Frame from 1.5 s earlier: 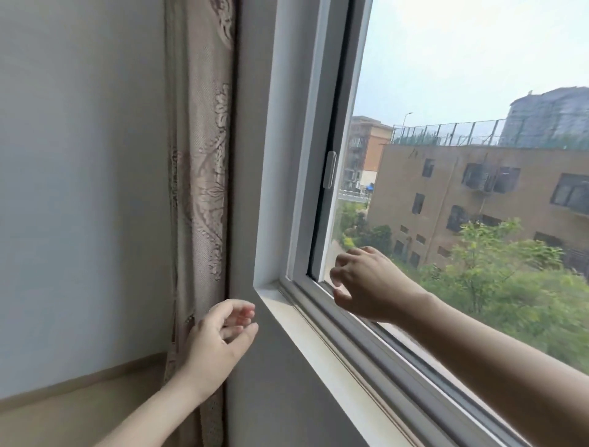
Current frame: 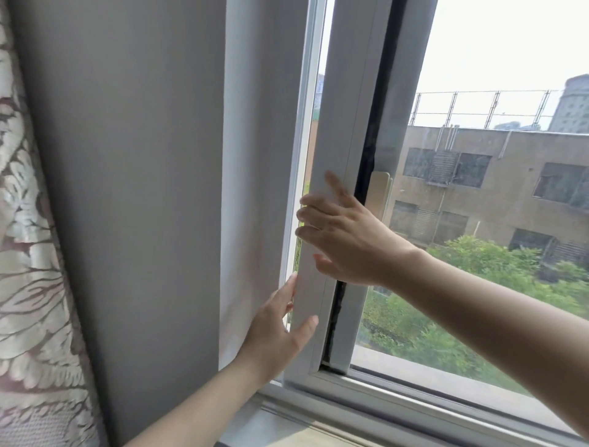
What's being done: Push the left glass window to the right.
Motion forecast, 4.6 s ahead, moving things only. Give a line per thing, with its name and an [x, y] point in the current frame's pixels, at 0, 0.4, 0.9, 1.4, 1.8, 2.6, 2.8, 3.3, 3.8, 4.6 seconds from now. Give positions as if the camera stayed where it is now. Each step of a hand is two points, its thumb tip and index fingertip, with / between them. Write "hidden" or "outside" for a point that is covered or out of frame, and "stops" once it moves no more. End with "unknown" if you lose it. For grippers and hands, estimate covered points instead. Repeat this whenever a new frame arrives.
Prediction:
sliding glass window with white frame: [451, 212] [451, 216] [452, 214] [486, 218] [560, 233] outside outside outside outside outside
left hand: [316, 315]/[305, 266] [318, 315]/[310, 271] [324, 317]/[313, 273] [351, 324]/[341, 279] [398, 340]/[391, 292] [533, 346]/[510, 301] [569, 354]/[554, 315] outside outside outside
right hand: [316, 252]/[311, 238] [319, 253]/[310, 236] [326, 253]/[315, 239] [358, 259]/[342, 246] [414, 272]/[396, 254] [573, 305]/[543, 285] outside/[580, 293] outside outside outside

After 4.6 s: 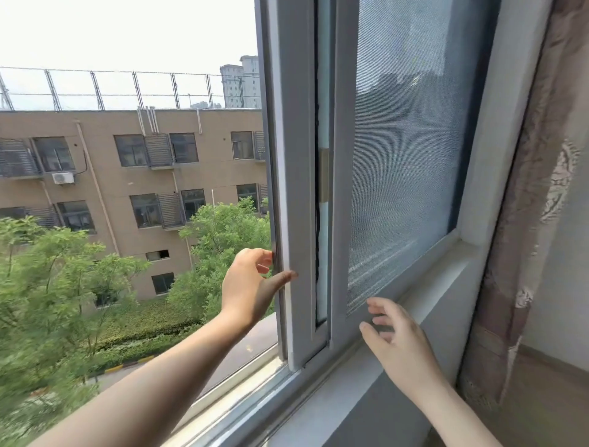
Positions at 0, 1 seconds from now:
left hand: [297, 269]/[274, 252] [313, 266]/[290, 246]
right hand: [362, 325]/[364, 302] [371, 314]/[372, 291]

